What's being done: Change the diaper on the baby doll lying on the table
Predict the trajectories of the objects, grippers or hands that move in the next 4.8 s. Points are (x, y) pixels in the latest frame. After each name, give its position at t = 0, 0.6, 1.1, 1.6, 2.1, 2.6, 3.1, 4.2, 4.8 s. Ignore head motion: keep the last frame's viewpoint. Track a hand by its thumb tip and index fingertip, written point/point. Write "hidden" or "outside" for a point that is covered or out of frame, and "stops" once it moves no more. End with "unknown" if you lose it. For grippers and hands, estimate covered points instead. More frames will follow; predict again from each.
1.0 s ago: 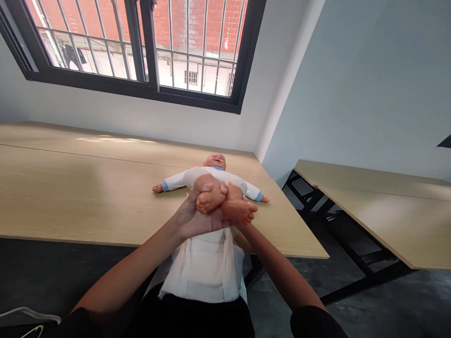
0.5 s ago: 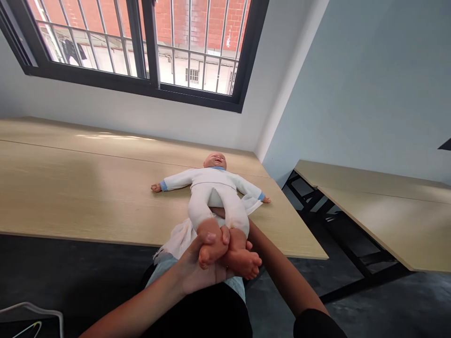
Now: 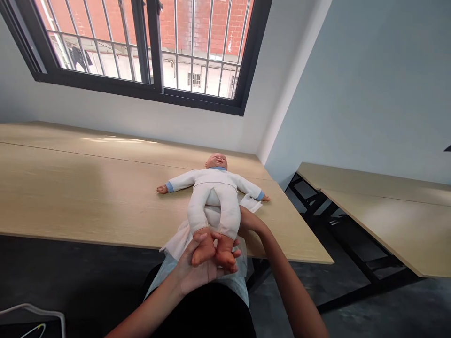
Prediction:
white disposable diaper: hidden (212, 240) (210, 243) (219, 245) (219, 233) (207, 200) (214, 196) stops
left hand: (209, 236)/(219, 240) (186, 231)/(194, 237) (199, 178)/(202, 191) (205, 189)/(202, 183) (210, 212)/(205, 194) (196, 219)/(198, 209) (203, 193)/(195, 201) (244, 217)/(241, 215) (237, 216)/(246, 210)

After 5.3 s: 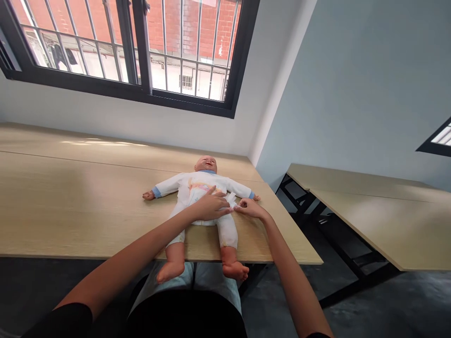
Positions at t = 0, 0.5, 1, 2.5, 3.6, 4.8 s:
white disposable diaper: (204, 199) (203, 201) (201, 204) (205, 203) (205, 203) (202, 208)
left hand: (232, 212)/(230, 216) (231, 211)/(231, 208) (220, 195)/(216, 178) unknown
right hand: (233, 208)/(241, 208) (233, 187)/(240, 182) (217, 184)/(214, 180) (218, 182)/(215, 184) (217, 182)/(215, 185) (178, 198)/(178, 199)

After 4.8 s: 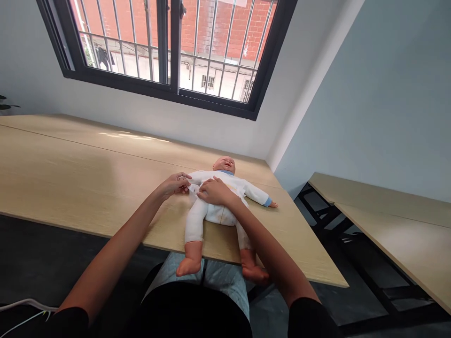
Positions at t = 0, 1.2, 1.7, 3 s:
left hand: (193, 185)/(191, 180) (220, 190)/(219, 187) (221, 202)/(221, 198) (207, 180)/(202, 188)
right hand: (197, 195)/(197, 196) (208, 197)/(214, 173) (244, 191)/(243, 190) (249, 188)/(246, 195)

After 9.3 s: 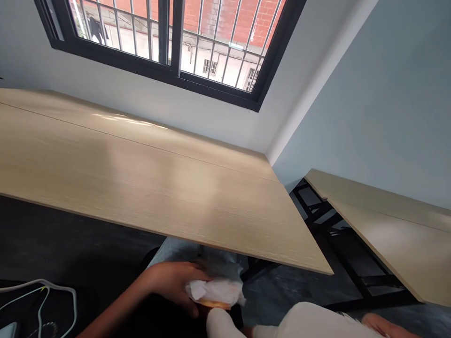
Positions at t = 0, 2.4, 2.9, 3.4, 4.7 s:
white disposable diaper: (215, 292) (186, 266) stops
left hand: (200, 323)/(219, 288) (218, 175)/(211, 174) (215, 175)/(211, 170) (211, 179)/(207, 185) (205, 182)/(199, 180)

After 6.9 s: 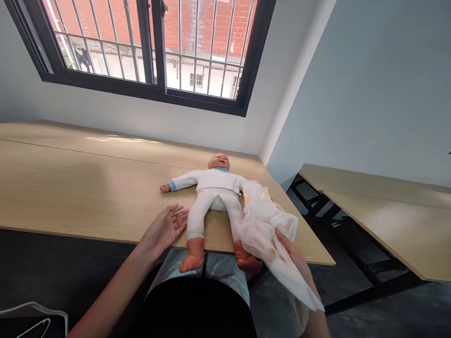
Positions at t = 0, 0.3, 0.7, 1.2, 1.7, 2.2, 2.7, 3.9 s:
baby doll in white outfit: (218, 189) (218, 188) (218, 188) (219, 186) (221, 182) (225, 172) (219, 185) (216, 179)
white disposable diaper: (266, 232) (247, 238) (255, 233) (279, 261) (251, 269) (227, 217) (233, 244) (217, 228)
left hand: (178, 209)/(184, 206) (203, 216)/(213, 215) (209, 212)/(236, 217) (206, 200)/(232, 198) (223, 174)/(241, 172) (227, 152)/(251, 150) (214, 197)/(234, 194) (210, 151)/(238, 150)
right hand: (270, 229)/(258, 224) (254, 226)/(249, 220) (260, 225)/(250, 220) (288, 252)/(279, 248) (259, 254)/(252, 254) (231, 209)/(226, 217) (251, 203)/(249, 207) (224, 210)/(220, 200)

